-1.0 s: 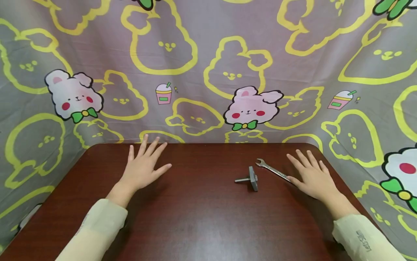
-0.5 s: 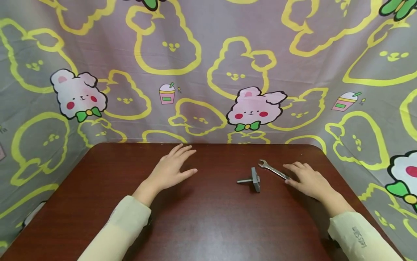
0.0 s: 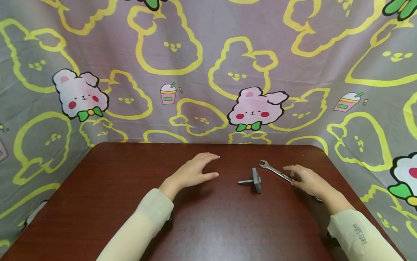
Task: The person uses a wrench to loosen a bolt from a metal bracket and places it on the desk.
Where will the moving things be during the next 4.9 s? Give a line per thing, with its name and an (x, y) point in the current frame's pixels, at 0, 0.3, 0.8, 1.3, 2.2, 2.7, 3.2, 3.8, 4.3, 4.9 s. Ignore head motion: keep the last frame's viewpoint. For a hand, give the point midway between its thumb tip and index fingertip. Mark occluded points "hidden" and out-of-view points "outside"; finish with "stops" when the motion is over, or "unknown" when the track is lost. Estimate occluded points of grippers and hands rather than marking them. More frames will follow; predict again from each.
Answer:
silver combination wrench: (288, 178) (288, 178) (289, 179) (291, 176) (291, 174) (290, 174) (285, 172) (267, 171) (248, 176) (234, 174)
gray metal bracket with bolt: (256, 181) (256, 181) (256, 181) (256, 181) (256, 179) (254, 179) (245, 176) (228, 168) (214, 161) (203, 157)
left hand: (218, 166) (228, 165) (244, 169) (253, 172) (258, 179) (256, 180) (247, 177) (230, 169) (217, 162) (206, 158)
right hand: (287, 176) (288, 177) (288, 179) (289, 178) (288, 175) (287, 174) (282, 172) (262, 172) (245, 177) (232, 175)

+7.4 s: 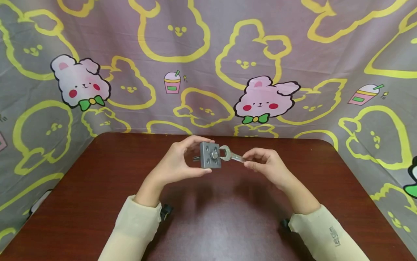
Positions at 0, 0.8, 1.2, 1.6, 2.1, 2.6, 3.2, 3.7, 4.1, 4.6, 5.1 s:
silver combination wrench: (249, 162) (233, 161) (234, 162) (237, 164) (241, 165) (242, 171) (249, 166) (248, 165) (241, 168) stops
gray metal bracket with bolt: (210, 155) (207, 141) (209, 142) (209, 148) (214, 167) (214, 195) (212, 178) (213, 158) (212, 155) (212, 160) (214, 183)
left hand: (211, 157) (208, 143) (210, 144) (211, 150) (216, 170) (217, 194) (213, 177) (212, 160) (213, 157) (212, 161) (215, 183)
right hand: (243, 162) (230, 161) (230, 163) (231, 163) (236, 167) (237, 179) (244, 168) (243, 166) (237, 169) (235, 168) (236, 175)

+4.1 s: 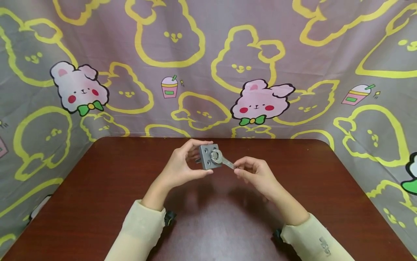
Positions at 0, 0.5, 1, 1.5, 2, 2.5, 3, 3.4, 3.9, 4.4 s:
gray metal bracket with bolt: (209, 157) (209, 161) (211, 184) (210, 199) (208, 188) (207, 161) (205, 155) (210, 160) (213, 173) (216, 189)
left hand: (210, 159) (209, 163) (212, 184) (212, 197) (209, 187) (207, 163) (206, 157) (210, 162) (213, 174) (217, 188)
right hand: (234, 170) (232, 169) (233, 176) (231, 182) (238, 174) (241, 166) (235, 167) (233, 169) (236, 171) (237, 177)

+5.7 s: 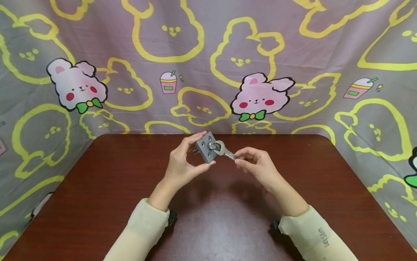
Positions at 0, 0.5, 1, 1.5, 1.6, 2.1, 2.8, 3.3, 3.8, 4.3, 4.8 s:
silver combination wrench: (241, 162) (238, 162) (238, 164) (239, 173) (238, 173) (249, 165) (238, 164) (233, 166) (234, 167) (232, 166) (231, 166)
gray metal bracket with bolt: (208, 147) (208, 149) (210, 160) (210, 188) (210, 191) (210, 171) (205, 149) (204, 147) stops
left hand: (208, 150) (209, 151) (210, 161) (212, 184) (212, 186) (210, 171) (205, 152) (204, 149) stops
right hand: (235, 160) (232, 161) (232, 165) (233, 177) (232, 179) (242, 166) (232, 162) (228, 163) (229, 164) (226, 161) (225, 162)

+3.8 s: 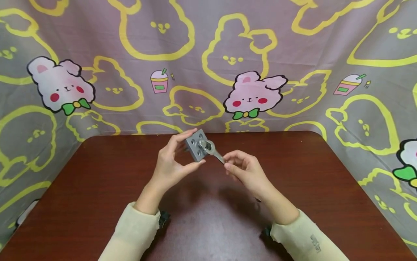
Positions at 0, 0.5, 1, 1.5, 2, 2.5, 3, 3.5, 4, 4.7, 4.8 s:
silver combination wrench: (229, 167) (226, 166) (225, 165) (229, 167) (232, 166) (230, 166) (236, 164) (243, 164) (236, 165) stops
gray metal bracket with bolt: (198, 146) (197, 143) (198, 146) (201, 159) (205, 175) (205, 195) (204, 190) (203, 161) (203, 152) stops
left hand: (198, 149) (198, 147) (198, 148) (200, 160) (206, 175) (207, 193) (205, 189) (204, 163) (203, 154) stops
right hand: (224, 163) (220, 161) (219, 161) (223, 165) (226, 167) (223, 177) (230, 172) (237, 163) (229, 162) stops

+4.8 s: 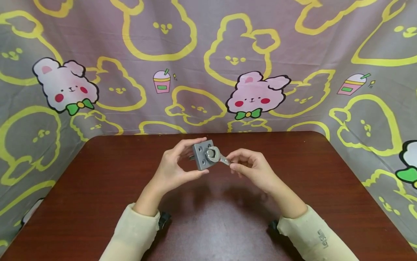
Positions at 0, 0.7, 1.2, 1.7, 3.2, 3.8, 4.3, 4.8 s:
silver combination wrench: (235, 166) (236, 168) (236, 168) (235, 169) (252, 166) (260, 165) stops
gray metal bracket with bolt: (205, 155) (206, 167) (207, 183) (207, 192) (198, 186) (191, 183) (188, 179) (187, 178)
left hand: (205, 157) (206, 169) (208, 183) (208, 190) (199, 185) (192, 182) (189, 178) (187, 177)
right hand: (228, 163) (228, 166) (229, 171) (227, 176) (243, 171) (248, 168) stops

